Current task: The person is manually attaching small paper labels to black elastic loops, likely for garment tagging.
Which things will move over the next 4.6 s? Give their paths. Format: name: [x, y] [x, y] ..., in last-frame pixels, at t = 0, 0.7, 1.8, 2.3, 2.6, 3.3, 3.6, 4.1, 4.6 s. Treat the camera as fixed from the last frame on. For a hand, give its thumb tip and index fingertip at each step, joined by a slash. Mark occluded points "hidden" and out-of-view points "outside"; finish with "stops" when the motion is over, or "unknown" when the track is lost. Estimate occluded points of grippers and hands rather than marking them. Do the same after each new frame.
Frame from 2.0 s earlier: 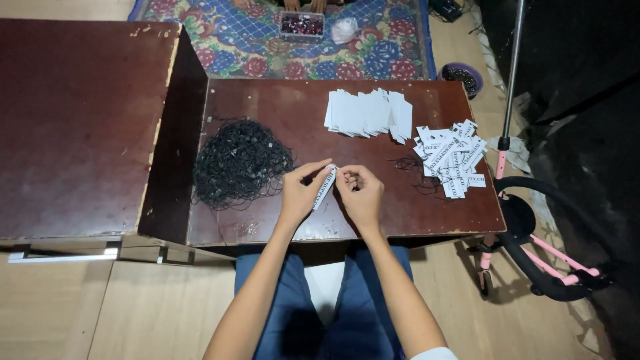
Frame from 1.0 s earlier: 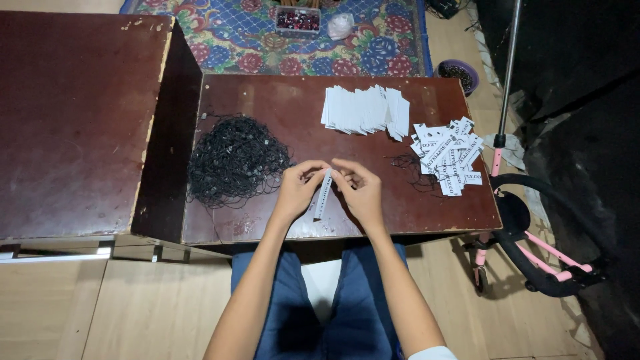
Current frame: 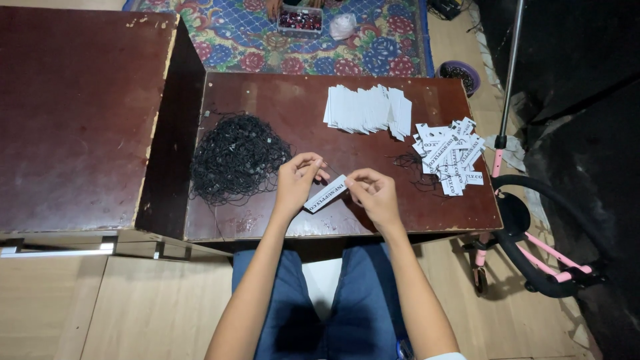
white printed paper label: [326, 194] [331, 199] [373, 156] [405, 150] [438, 150] hidden hidden hidden hidden
black elastic loop: [334, 172] [335, 171] [341, 160] [371, 157] [403, 155] hidden hidden hidden hidden
black elastic loop: hidden hidden hidden hidden hidden hidden hidden [274, 132] [305, 143]
left hand: [320, 162]/[324, 157] [308, 154]/[311, 150] [314, 163]/[315, 162] [316, 163]/[316, 163] [316, 162]/[316, 164] [306, 162]/[308, 163] [300, 163]/[301, 163] [297, 162]/[299, 161] [305, 154]/[285, 134]
right hand: [348, 181]/[348, 179] [360, 187]/[359, 186] [395, 153]/[396, 152] [424, 136]/[423, 137] [454, 129]/[455, 128] [391, 124]/[386, 118] [287, 129]/[285, 128] [281, 122]/[277, 120] [318, 124]/[316, 121]

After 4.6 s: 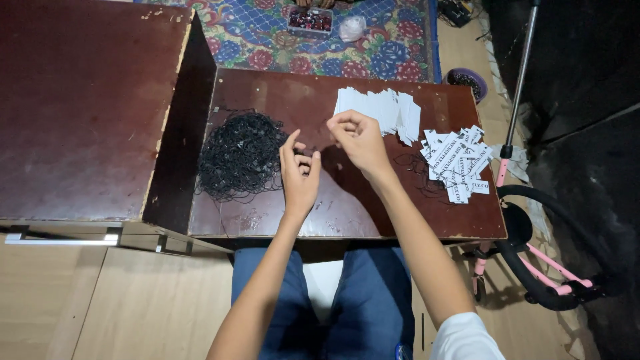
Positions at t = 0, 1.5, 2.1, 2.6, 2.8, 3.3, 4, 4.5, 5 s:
white printed paper label: hidden hidden hidden hidden [407, 115] [402, 108] [342, 183] [347, 191] [341, 195]
black elastic loop: [316, 143] [342, 147] [362, 168] hidden hidden hidden [373, 179] [366, 182] [359, 179]
left hand: [314, 154]/[296, 133] [295, 140]/[298, 139] [327, 116]/[325, 109] [407, 138]/[411, 138] [402, 136]/[407, 137] [406, 101]/[405, 97] [346, 165]/[343, 155] [343, 170]/[351, 163] [343, 174]/[350, 164]
right hand: [330, 125]/[328, 121] [371, 146]/[370, 141] [371, 168]/[369, 165] [362, 178]/[366, 183] [360, 183]/[368, 187] [360, 177]/[361, 176] [362, 172]/[362, 168] [355, 176]/[355, 174] [346, 178]/[346, 172]

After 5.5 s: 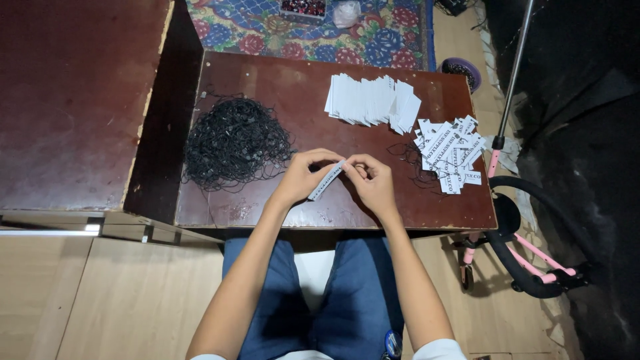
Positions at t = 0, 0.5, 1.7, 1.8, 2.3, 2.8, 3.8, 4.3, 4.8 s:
white printed paper label: [326, 180] [325, 178] [338, 162] [339, 162] [354, 150] [401, 153] hidden hidden hidden
white printed paper label: hidden hidden hidden hidden hidden hidden hidden [409, 119] [412, 147]
black elastic loop: [344, 164] [337, 161] [301, 149] [301, 150] [311, 152] [372, 167] hidden hidden hidden
left hand: [339, 166]/[347, 160] [330, 154]/[333, 148] [273, 125]/[277, 121] [273, 126]/[277, 122] [281, 131]/[283, 130] [307, 148]/[304, 151] [304, 146]/[302, 151] [304, 145]/[304, 143] [276, 111]/[270, 107]
right hand: [343, 165]/[344, 163] [345, 165]/[346, 162] [362, 163]/[361, 165] [364, 163]/[361, 165] [377, 154]/[376, 157] [420, 145]/[423, 142] [408, 135]/[414, 120] [417, 125]/[417, 123] [434, 149]/[432, 146]

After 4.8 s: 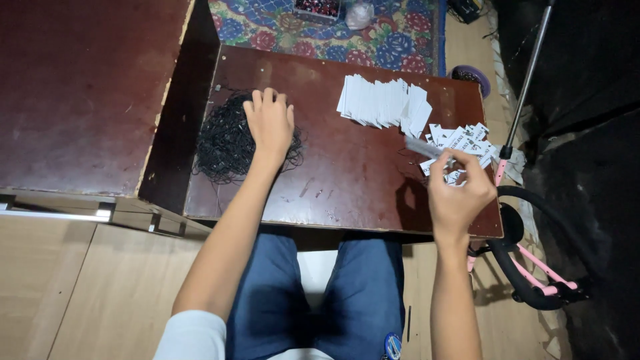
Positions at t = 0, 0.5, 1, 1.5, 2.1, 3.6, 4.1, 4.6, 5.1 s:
white printed paper label: [427, 150] [391, 178] [367, 174] [378, 166] [362, 161] [337, 167] [334, 164] stops
black elastic loop: hidden hidden [307, 104] [353, 117] [338, 171] [386, 152] [384, 152] [331, 146] [335, 148]
left hand: [290, 107]/[285, 103] [289, 99]/[284, 100] [315, 94]/[317, 92] [367, 103]/[369, 103] [346, 151]/[349, 150] [338, 147]/[340, 145] [334, 145]/[334, 140] [326, 141]/[324, 135] [333, 144]/[331, 138]
right hand: [449, 153]/[447, 150] [403, 164]/[401, 151] [377, 162]/[386, 142] [381, 150]/[383, 131] [357, 155]/[355, 145] [437, 138]/[437, 138] [434, 149]/[435, 150] [406, 167]/[401, 148] [337, 157]/[340, 150]

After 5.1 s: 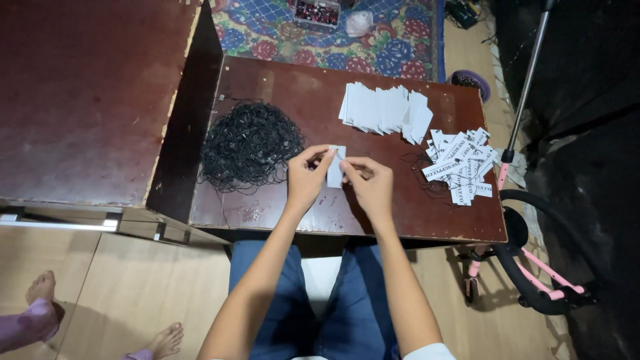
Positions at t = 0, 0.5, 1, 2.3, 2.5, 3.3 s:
white printed paper label: [336, 167] [477, 157] [458, 152] stops
black elastic loop: hidden hidden hidden [299, 127] [301, 126] [328, 132]
left hand: [336, 152]/[334, 146] [319, 134]/[319, 131] [290, 119]/[291, 121] [299, 122]/[299, 102] [298, 125]/[301, 102] [296, 126]/[297, 128]
right hand: [340, 164]/[343, 157] [473, 154]/[474, 152] [448, 166]/[450, 165] [302, 128]/[302, 118] [304, 127]/[305, 119] [362, 123]/[363, 124]

